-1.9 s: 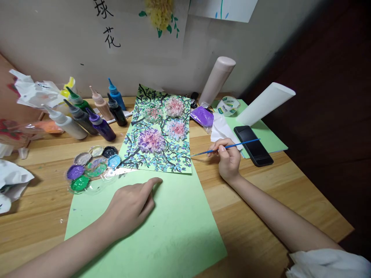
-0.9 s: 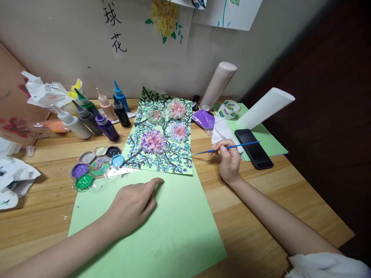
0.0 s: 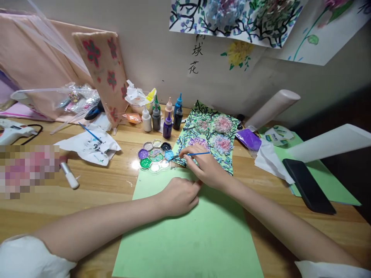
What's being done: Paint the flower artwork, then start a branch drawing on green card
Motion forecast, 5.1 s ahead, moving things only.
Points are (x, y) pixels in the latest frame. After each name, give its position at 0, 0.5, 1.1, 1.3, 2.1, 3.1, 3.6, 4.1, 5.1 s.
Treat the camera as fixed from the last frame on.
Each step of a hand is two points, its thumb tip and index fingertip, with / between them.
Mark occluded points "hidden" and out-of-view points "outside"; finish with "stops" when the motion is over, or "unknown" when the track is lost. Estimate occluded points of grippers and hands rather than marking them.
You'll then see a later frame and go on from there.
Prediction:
blue paintbrush: (190, 155) (257, 153) (286, 185) (282, 184) (283, 182) (284, 180) (281, 174) (194, 156) (287, 188)
left hand: (194, 195)/(199, 188) (194, 192)/(201, 184) (194, 189)/(205, 178) (194, 188)/(204, 178) (194, 188)/(205, 178) (194, 189)/(205, 178) (194, 192)/(204, 181) (195, 196)/(199, 188) (193, 190)/(205, 177)
right hand: (186, 157)/(179, 160) (249, 152)/(238, 153) (270, 180)/(260, 181) (265, 179)/(256, 180) (270, 177)/(261, 179) (272, 175)/(262, 177) (266, 170)/(258, 171) (186, 155)/(182, 156) (276, 183)/(269, 185)

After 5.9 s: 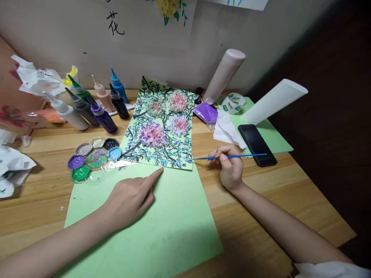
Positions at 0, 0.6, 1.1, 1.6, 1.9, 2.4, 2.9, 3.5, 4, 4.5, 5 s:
blue paintbrush: (230, 157) (234, 159) (230, 156) (225, 152) (217, 161) (215, 162) (216, 159) (219, 155) (173, 130) (112, 152) (157, 102)
left hand: (149, 188)/(160, 170) (150, 188)/(160, 170) (149, 188)/(160, 170) (147, 190)/(160, 171) (147, 191)/(160, 173) (147, 191)/(160, 173) (147, 191)/(160, 173) (146, 190)/(160, 172) (148, 193)/(161, 174) (151, 197)/(158, 182) (148, 195)/(161, 176)
right hand: (220, 153)/(216, 157) (225, 156)/(221, 161) (221, 152)/(217, 158) (219, 149)/(213, 149) (206, 159)/(200, 163) (207, 160)/(200, 165) (206, 157)/(200, 162) (211, 153)/(207, 152) (162, 131)/(156, 137) (105, 150)/(109, 158) (148, 103)/(146, 109)

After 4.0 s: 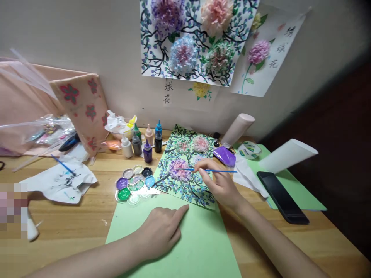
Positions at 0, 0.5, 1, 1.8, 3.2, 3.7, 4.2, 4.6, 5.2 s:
blue paintbrush: (209, 171) (160, 179) (197, 148) (203, 146) (167, 180) (206, 142) (202, 144) (202, 145) (165, 179)
left hand: (175, 225)/(188, 207) (179, 230)/(185, 216) (176, 227)/(188, 209) stops
right hand: (200, 170)/(195, 174) (156, 177)/(156, 184) (191, 148)/(187, 152) (199, 148)/(197, 153) (166, 182)/(161, 185) (204, 141)/(201, 145) (200, 145)/(197, 149) (200, 145)/(197, 149) (164, 179)/(161, 184)

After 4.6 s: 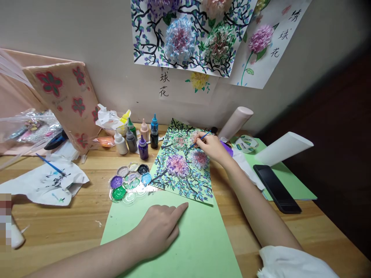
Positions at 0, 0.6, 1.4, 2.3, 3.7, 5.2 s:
blue paintbrush: (199, 140) (162, 177) (201, 138) (200, 139) (205, 137) (203, 137)
right hand: (197, 140)/(195, 144) (161, 177)/(157, 182) (199, 137)/(198, 141) (198, 138)/(197, 142) (204, 137)/(201, 140) (202, 138)/(200, 141)

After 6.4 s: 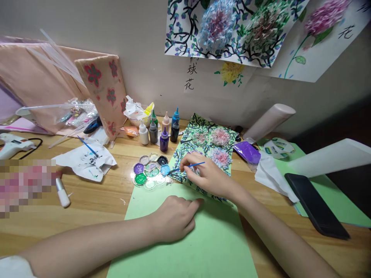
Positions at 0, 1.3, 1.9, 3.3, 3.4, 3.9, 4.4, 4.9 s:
blue paintbrush: (187, 167) (231, 133) (230, 133) (255, 172) (276, 179) (282, 185) (274, 183) (271, 183)
clear flower-shaped paint palette: (152, 170) (152, 170) (152, 170) (150, 169) (149, 168) (135, 158) stops
left hand: (191, 218)/(202, 202) (188, 212)/(203, 200) (189, 212)/(203, 200) (164, 188)/(160, 189) (157, 187)/(153, 188) (143, 182)/(139, 178) (216, 225)/(218, 224) (201, 195)/(202, 190)
right hand: (186, 168)/(182, 172) (228, 133)/(226, 136) (226, 135)/(225, 138) (253, 170)/(245, 169) (273, 175)/(265, 175) (286, 183)/(279, 183) (282, 183)/(278, 180) (283, 186)/(279, 183)

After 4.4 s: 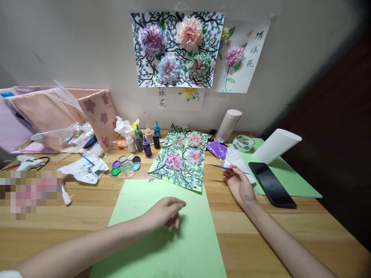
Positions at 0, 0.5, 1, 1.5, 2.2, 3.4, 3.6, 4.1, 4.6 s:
blue paintbrush: (228, 168) (227, 169) (225, 170) (224, 172) (242, 184) (242, 181) (241, 181) (241, 181) (238, 183)
flower painting on green card: (182, 157) (182, 155) (181, 152) (181, 152) (184, 165) (191, 169) (192, 169) (183, 163) (178, 164)
left hand: (182, 203)/(188, 206) (172, 184)/(175, 181) (168, 172)/(169, 174) (166, 175)/(166, 172) (153, 177)/(151, 175) (178, 130)/(183, 129) (177, 130)/(184, 129) (186, 125)/(193, 126) (191, 129)/(191, 129)
right hand: (233, 167)/(231, 166) (233, 169)/(232, 168) (231, 169)/(229, 168) (230, 169)/(229, 169) (245, 171)/(248, 177) (247, 171)/(248, 176) (246, 171)/(247, 176) (246, 171)/(246, 176) (242, 172)/(242, 178)

